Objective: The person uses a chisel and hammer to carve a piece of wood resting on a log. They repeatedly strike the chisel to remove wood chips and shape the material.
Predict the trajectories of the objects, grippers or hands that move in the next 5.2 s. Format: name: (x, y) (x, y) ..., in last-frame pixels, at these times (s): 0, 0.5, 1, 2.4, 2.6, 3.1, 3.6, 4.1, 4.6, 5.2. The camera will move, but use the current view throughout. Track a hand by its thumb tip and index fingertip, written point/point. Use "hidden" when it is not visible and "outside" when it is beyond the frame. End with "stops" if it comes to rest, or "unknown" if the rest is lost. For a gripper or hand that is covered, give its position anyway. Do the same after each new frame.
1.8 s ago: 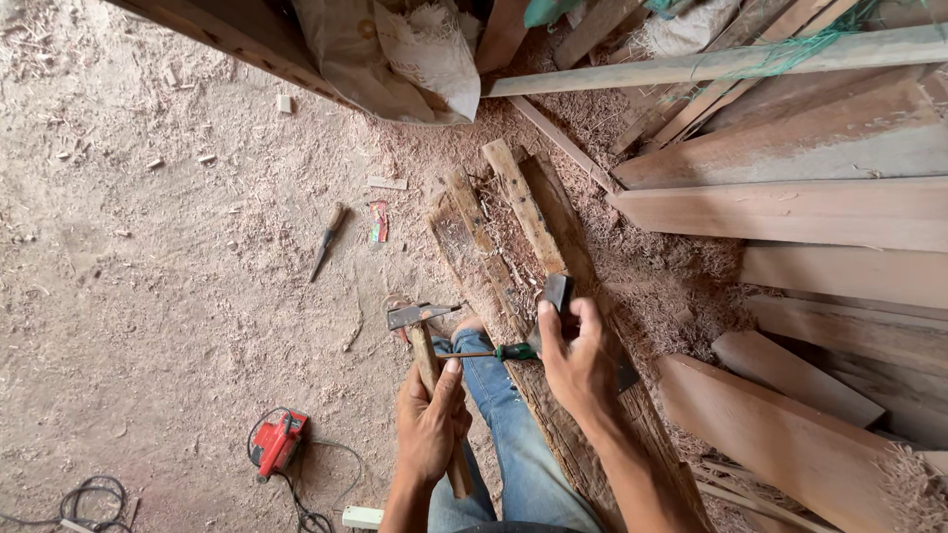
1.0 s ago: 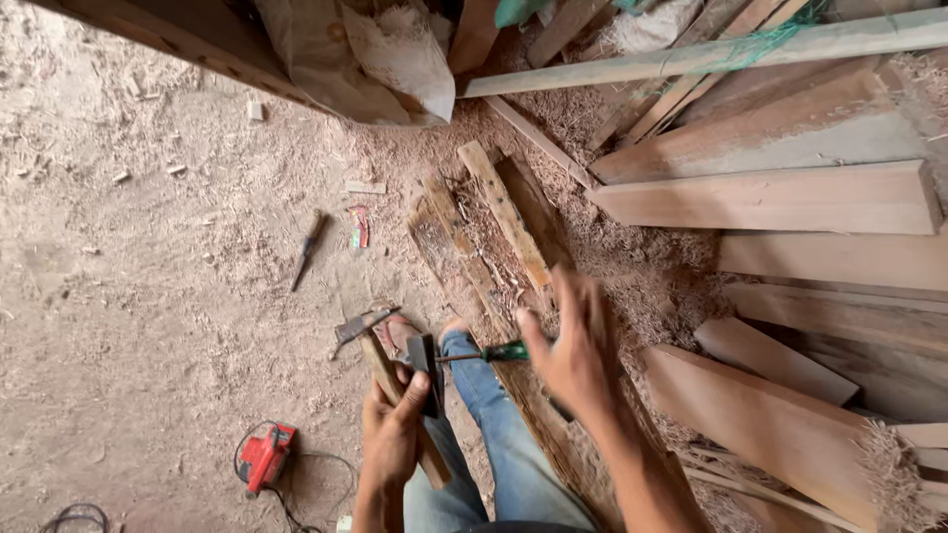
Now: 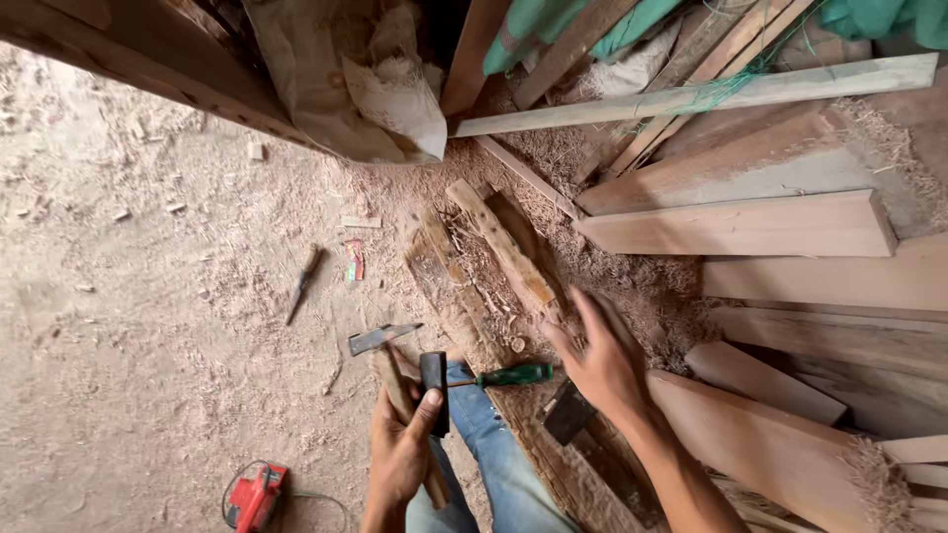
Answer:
small hammer with wooden handle: (394, 382) (384, 386) (362, 459) (404, 304) (406, 285) (432, 226) (411, 218) (448, 243) (431, 236) (461, 239)
black metal plane blade: (434, 388) (426, 396) (401, 459) (438, 309) (439, 296) (456, 245) (441, 236) (467, 254) (459, 252) (471, 251)
hatchet with dark broad head: (582, 431) (587, 421) (563, 361) (585, 363) (603, 359) (606, 341) (614, 343) (603, 340) (619, 344) (609, 341)
left hand: (434, 391)/(424, 392) (416, 401)/(414, 401) (393, 466)/(391, 468) (438, 329)/(441, 294) (441, 312)/(437, 292) (459, 243)/(442, 262) (445, 238)/(429, 252) (471, 252)/(448, 273) (464, 258)/(448, 265) (473, 253)/(455, 263)
right hand: (558, 334)/(581, 301) (593, 484)/(610, 477) (574, 332)/(585, 326) (558, 319)/(572, 327) (559, 318)/(570, 308) (556, 320)/(568, 324) (557, 321)/(567, 315) (556, 325)/(569, 319) stops

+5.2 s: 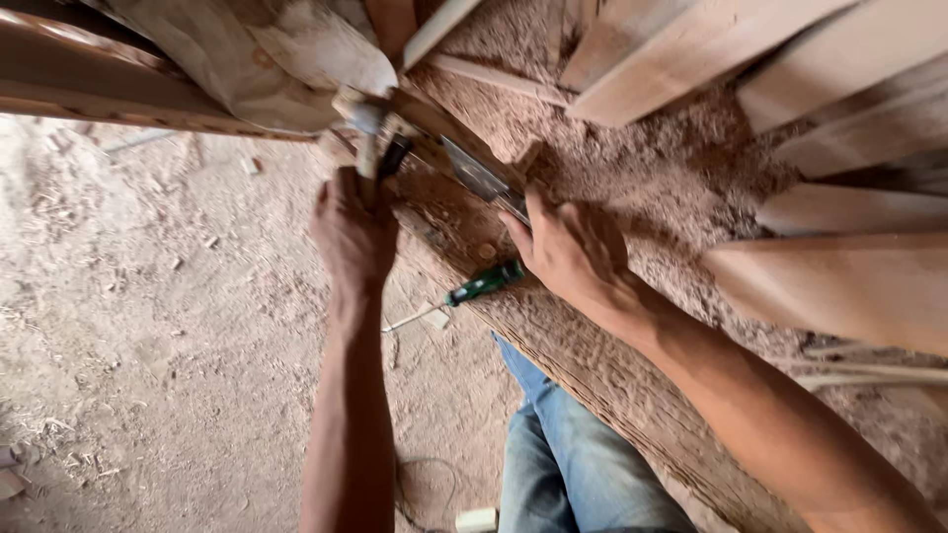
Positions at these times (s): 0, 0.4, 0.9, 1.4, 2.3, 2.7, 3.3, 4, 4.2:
small hammer with wooden handle: (366, 148) (356, 153) (445, 204) (445, 159) (435, 162) (439, 151) (413, 172) (418, 168) (378, 214)
hatchet with dark broad head: (486, 179) (492, 176) (504, 169) (536, 143) (553, 91) (598, 49) (447, 96) (540, 146) (589, 167)
left hand: (386, 159)/(372, 178) (391, 167)/(364, 195) (467, 217)/(473, 212) (452, 166)/(478, 174) (440, 160)/(480, 175) (437, 155)/(482, 168) (395, 160)/(438, 156) (407, 171)/(457, 192) (371, 211)/(416, 240)
right hand: (503, 211)/(526, 200) (507, 209)/(529, 201) (522, 204)/(541, 206) (549, 202)/(563, 189) (540, 159)/(543, 144) (498, 147)/(530, 136) (452, 161)/(471, 131) (492, 222)/(508, 208) (538, 230)/(550, 228)

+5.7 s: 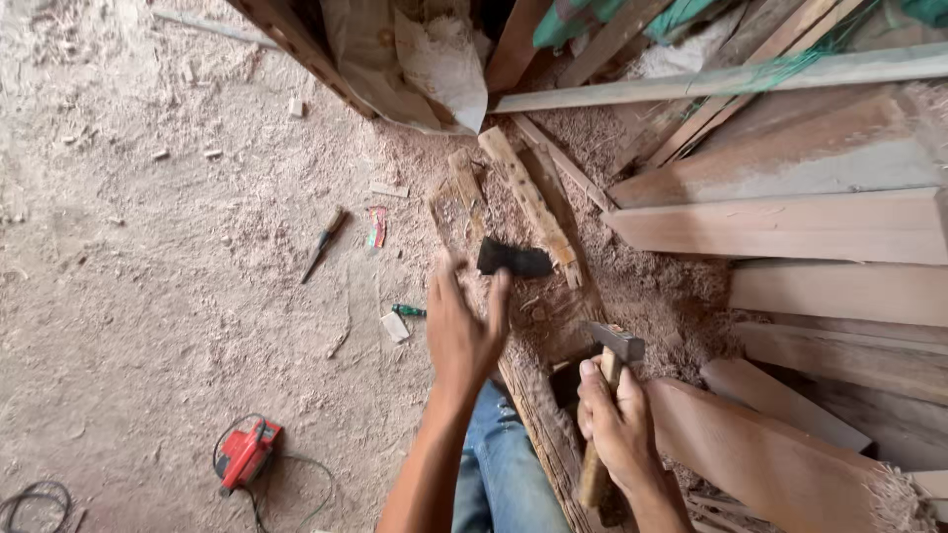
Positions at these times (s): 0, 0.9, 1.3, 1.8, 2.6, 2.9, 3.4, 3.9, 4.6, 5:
small hammer with wooden handle: (609, 378) (556, 347) (537, 334) (537, 334) (537, 334) (537, 334) (567, 351) (572, 336) (584, 338) (568, 308)
black metal plane blade: (514, 259) (495, 325) (496, 352) (482, 401) (501, 401) (500, 408) (500, 382) (518, 331) (535, 318) (542, 316)
left hand: (500, 279)/(462, 264) (475, 347)/(469, 333) (474, 365)/(477, 360) (486, 373)/(492, 382) (491, 374)/(521, 366) (496, 377)/(527, 366) (494, 344)/(511, 396) (507, 314)/(523, 337) (520, 297)/(533, 315) (524, 300)/(547, 319)
right hand: (586, 368)/(582, 383) (560, 361)/(569, 347) (525, 369)/(519, 349) (521, 393)/(502, 384) (508, 397)/(511, 347) (512, 404)/(505, 361) (563, 365)/(591, 346) (582, 348)/(585, 318) (584, 325)/(587, 293) (592, 314)/(595, 299)

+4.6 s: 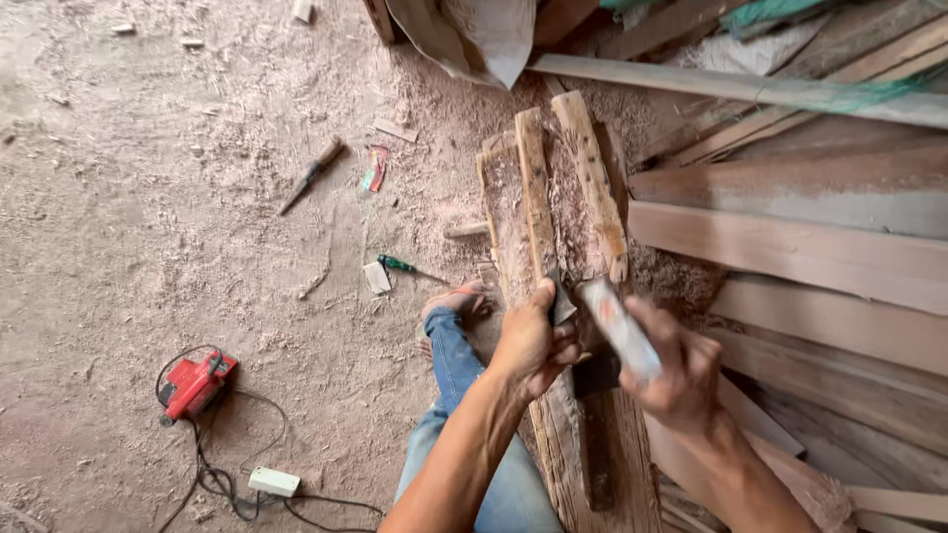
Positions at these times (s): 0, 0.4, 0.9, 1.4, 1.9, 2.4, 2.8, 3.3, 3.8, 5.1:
small hammer with wooden handle: (625, 335) (595, 297) (675, 359) (655, 303) (608, 291) (643, 335) (619, 282) (613, 288) (638, 343) (674, 329)
black metal plane blade: (558, 301) (565, 300) (569, 303) (565, 303) (567, 304) (565, 307) (566, 299) (570, 306) (563, 301) (599, 299)
left hand: (547, 277)/(559, 298) (551, 281)/(571, 305) (558, 280)/(580, 305) (553, 288)/(576, 297) (552, 289)/(575, 297) (556, 275)/(573, 300) (551, 290)/(575, 295) (554, 283)/(579, 294) (558, 272)/(576, 295) (603, 328)/(578, 327)
right hand: (626, 322)/(634, 289) (618, 308)/(623, 292) (654, 339)/(674, 308) (634, 312)/(653, 282) (616, 317)/(619, 295) (635, 313)/(615, 289) (621, 310)/(626, 281) (614, 309)/(631, 302) (625, 319)/(619, 296) (658, 333)/(640, 350)

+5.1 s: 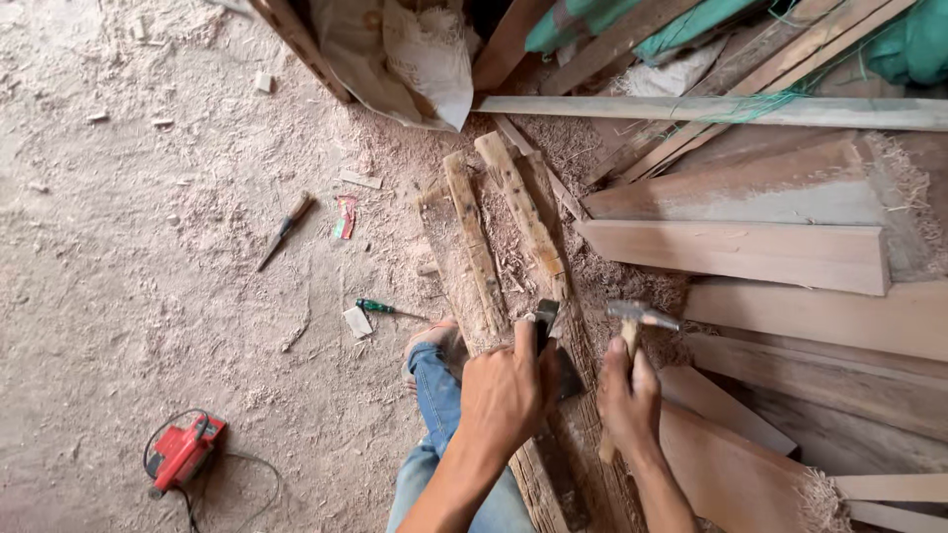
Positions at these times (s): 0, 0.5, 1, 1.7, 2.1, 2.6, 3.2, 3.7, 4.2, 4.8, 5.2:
small hammer with wooden handle: (628, 343) (615, 379) (609, 399) (605, 397) (597, 389) (591, 379) (585, 405) (591, 425) (591, 421) (565, 378) (553, 297)
black metal plane blade: (544, 323) (541, 325) (496, 226) (507, 216) (502, 204) (490, 202) (478, 202) (484, 211) stops
left hand: (550, 350)/(527, 352) (539, 350)/(524, 334) (494, 235)/(492, 226) (487, 228)/(486, 202) (482, 216)/(482, 197) (479, 209)/(471, 205) (463, 199)/(451, 216) (474, 214)/(458, 210) (485, 213)/(473, 198) (555, 423)/(549, 389) (568, 332)/(553, 332)
right hand: (614, 349)/(602, 367) (604, 382)/(591, 397) (586, 398)/(589, 415) (585, 395)/(585, 404) (577, 390)/(577, 397) (571, 386)/(569, 390) (570, 414)/(567, 421) (579, 437)/(571, 441) (575, 434)/(570, 437) (577, 407)/(551, 378) (551, 438)/(579, 417)

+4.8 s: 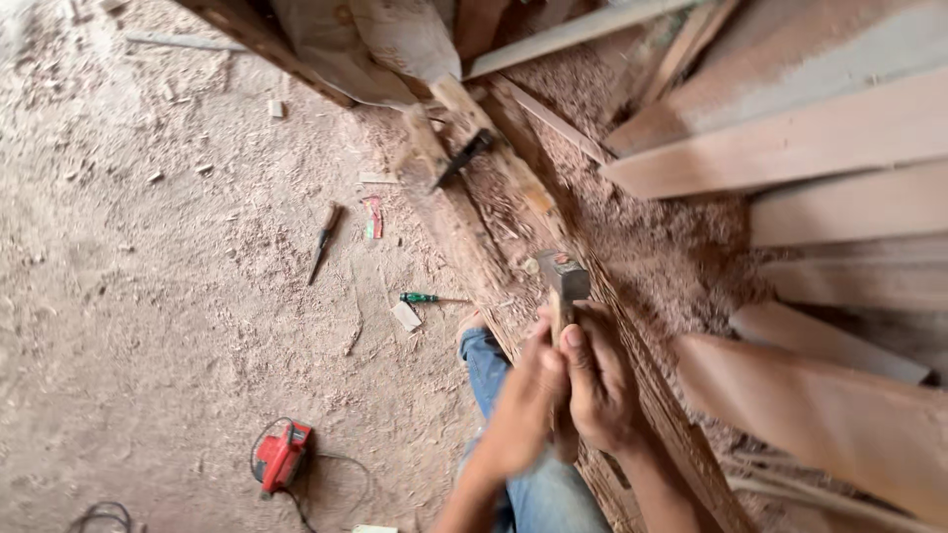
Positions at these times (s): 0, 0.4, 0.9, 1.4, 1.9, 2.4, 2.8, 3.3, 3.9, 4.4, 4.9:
small hammer with wooden handle: (563, 311) (534, 227) (518, 174) (518, 172) (516, 176) (516, 174) (518, 171) (505, 173) (511, 172) (510, 168) (501, 160)
hatchet with dark broad head: (566, 429) (566, 429) (561, 350) (692, 263) (673, 177) (493, 149) (641, 170) (653, 87) (670, 95) (479, 107) (456, 93)
left hand: (554, 358)/(552, 327) (554, 259)/(546, 266) (531, 189)/(548, 210) (531, 186)/(553, 205) (529, 189)/(551, 203) (523, 183)/(550, 194) (529, 181)/(555, 199) (514, 190)/(542, 212) (521, 183)/(548, 211) (522, 170)/(555, 199) (516, 162)/(544, 198)
right hand: (578, 339)/(551, 315) (583, 386)/(615, 362) (562, 395)/(571, 347) (683, 333)/(688, 306) (647, 218)/(676, 188) (550, 170)/(556, 149) (606, 140)/(617, 162) (635, 162)/(648, 161) (636, 180)/(647, 174) (559, 133)/(566, 123) (556, 133)/(569, 134)

